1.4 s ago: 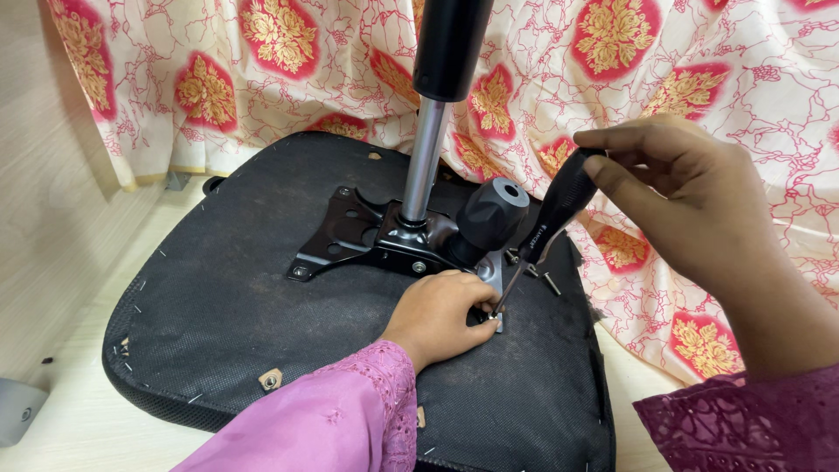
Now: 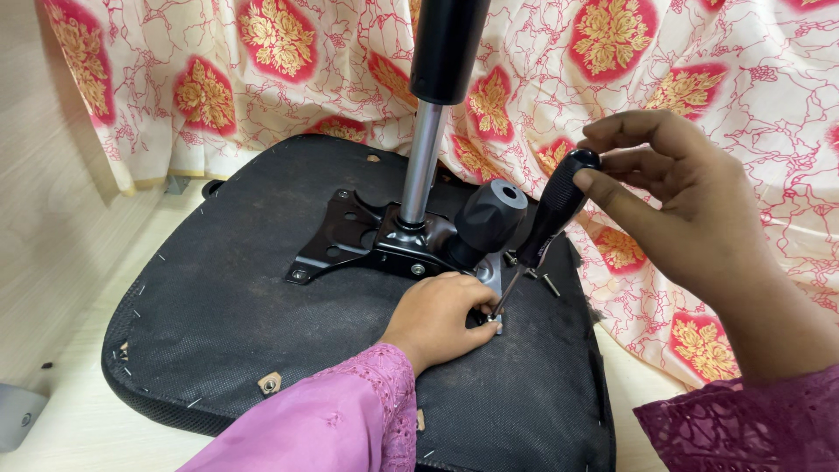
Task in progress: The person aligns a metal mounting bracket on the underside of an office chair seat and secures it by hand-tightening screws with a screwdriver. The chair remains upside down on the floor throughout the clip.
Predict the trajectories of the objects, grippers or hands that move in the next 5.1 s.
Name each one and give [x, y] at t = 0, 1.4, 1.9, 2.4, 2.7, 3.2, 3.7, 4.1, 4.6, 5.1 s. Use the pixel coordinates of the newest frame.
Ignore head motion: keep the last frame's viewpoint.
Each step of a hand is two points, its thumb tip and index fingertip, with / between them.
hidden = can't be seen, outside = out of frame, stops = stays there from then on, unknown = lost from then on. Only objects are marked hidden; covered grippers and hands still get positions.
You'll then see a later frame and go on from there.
left hand: [496, 328]/[488, 313] [496, 327]/[488, 315] [496, 327]/[489, 313] [496, 327]/[489, 314] [496, 328]/[489, 314] [495, 327]/[489, 315] [495, 328]/[488, 315] [495, 326]/[488, 313] [489, 326]/[502, 296] [491, 319]/[508, 268]
right hand: [586, 186]/[598, 151] [596, 175]/[607, 156] [587, 186]/[591, 154] [581, 180]/[588, 153] [602, 174]/[594, 153] [597, 174]/[587, 151] [583, 183]/[585, 159] [593, 179]/[594, 162] [594, 187]/[585, 160] [579, 183]/[598, 160]

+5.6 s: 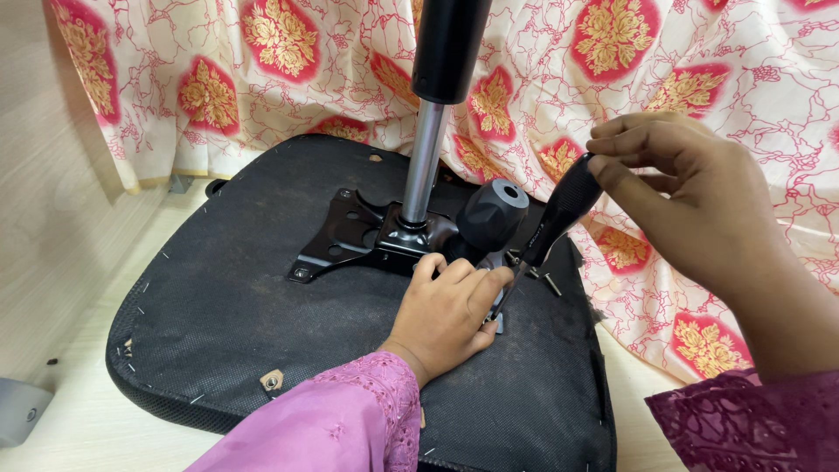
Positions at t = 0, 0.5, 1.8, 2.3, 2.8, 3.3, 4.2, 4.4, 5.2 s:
right hand: [595, 169]/[604, 154] [593, 173]/[597, 157] [587, 176]/[600, 167] [588, 175]/[599, 166] [584, 176]/[604, 167] [585, 176]/[593, 163] [584, 179]/[585, 161] [593, 176]/[575, 151] [583, 180]/[595, 167]

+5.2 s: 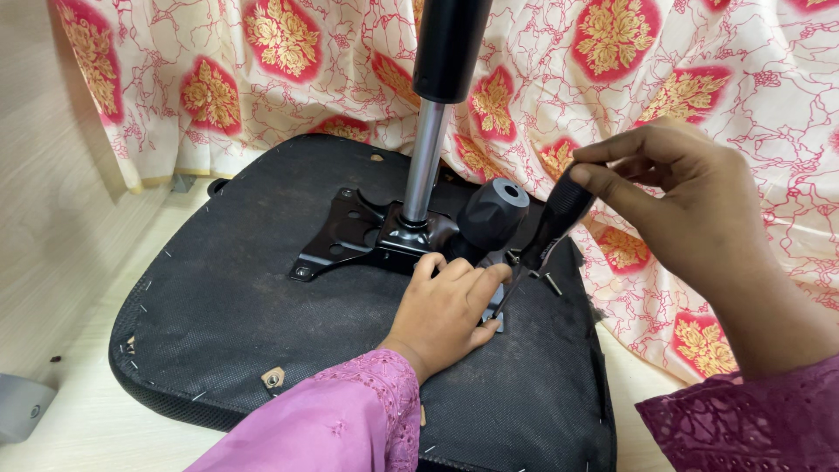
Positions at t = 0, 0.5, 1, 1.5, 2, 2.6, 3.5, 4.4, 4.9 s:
left hand: [500, 325]/[505, 274] [499, 326]/[494, 304] [498, 322]/[490, 309] stops
right hand: [584, 178]/[596, 165] [579, 203]/[576, 149] [583, 196]/[575, 152] [569, 189]/[577, 154] [572, 184]/[584, 161] [566, 181]/[575, 163] [579, 178]/[569, 154] [603, 170]/[601, 154] [587, 179]/[589, 157]

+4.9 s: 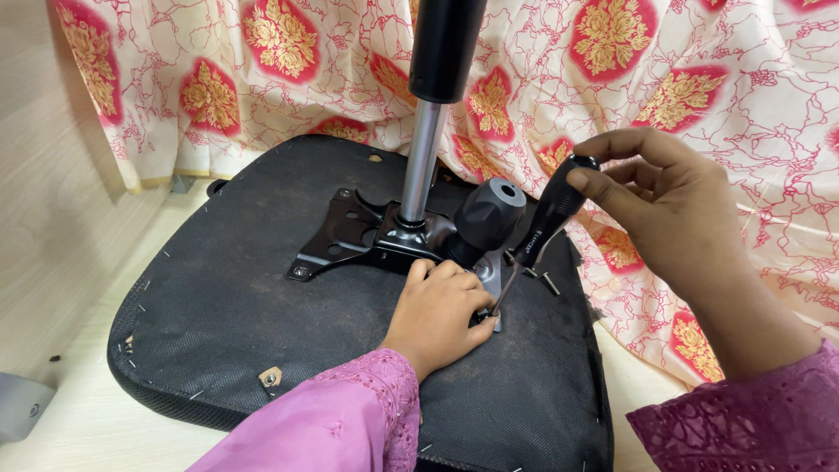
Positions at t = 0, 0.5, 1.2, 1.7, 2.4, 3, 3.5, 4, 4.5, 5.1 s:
right hand: [584, 180]/[586, 157] [585, 179]/[591, 156] [586, 181]/[600, 160] [585, 179]/[584, 159] [590, 175]/[599, 161] [594, 178]/[594, 161] [599, 171]/[590, 161] [589, 176]/[590, 162] [580, 183]/[605, 164] [602, 175]/[599, 155]

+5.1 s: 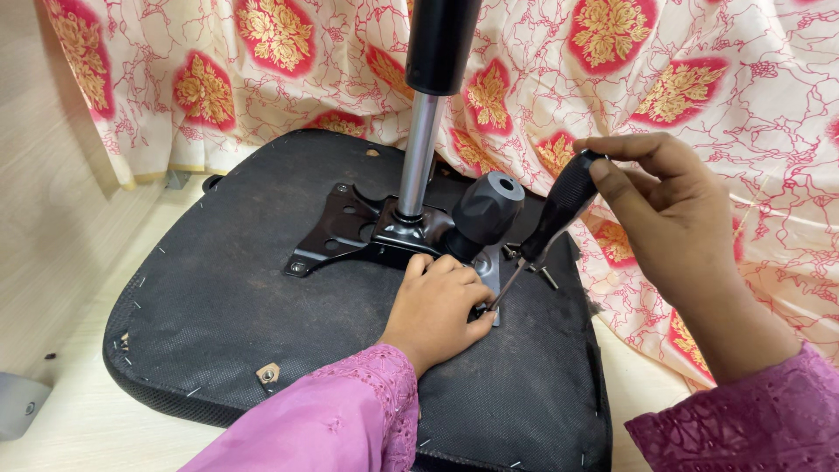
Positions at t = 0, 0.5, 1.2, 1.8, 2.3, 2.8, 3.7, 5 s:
left hand: [494, 317]/[486, 305] [493, 318]/[486, 304] [494, 318]/[486, 306] [493, 318]/[484, 306] [498, 310]/[485, 302] [500, 311]/[495, 302] [499, 309]/[494, 300] [501, 311]/[501, 286]
right hand: [602, 170]/[598, 148] [612, 160]/[602, 153] [603, 168]/[592, 159] [592, 173]/[591, 159] [578, 179]/[585, 163] [567, 188]/[575, 157] [577, 187]/[570, 163] [561, 180]/[568, 162]

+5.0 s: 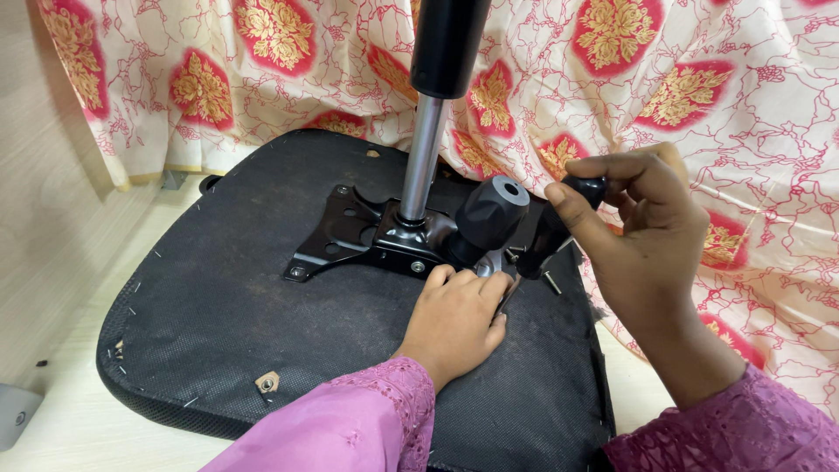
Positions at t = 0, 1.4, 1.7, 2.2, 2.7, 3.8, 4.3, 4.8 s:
right hand: [569, 186]/[577, 169] [589, 179]/[573, 159] [558, 181]/[562, 153] [578, 185]/[566, 159] [594, 177]/[577, 154] [605, 181]/[601, 164] [601, 182]/[606, 168] [580, 193]/[592, 166]

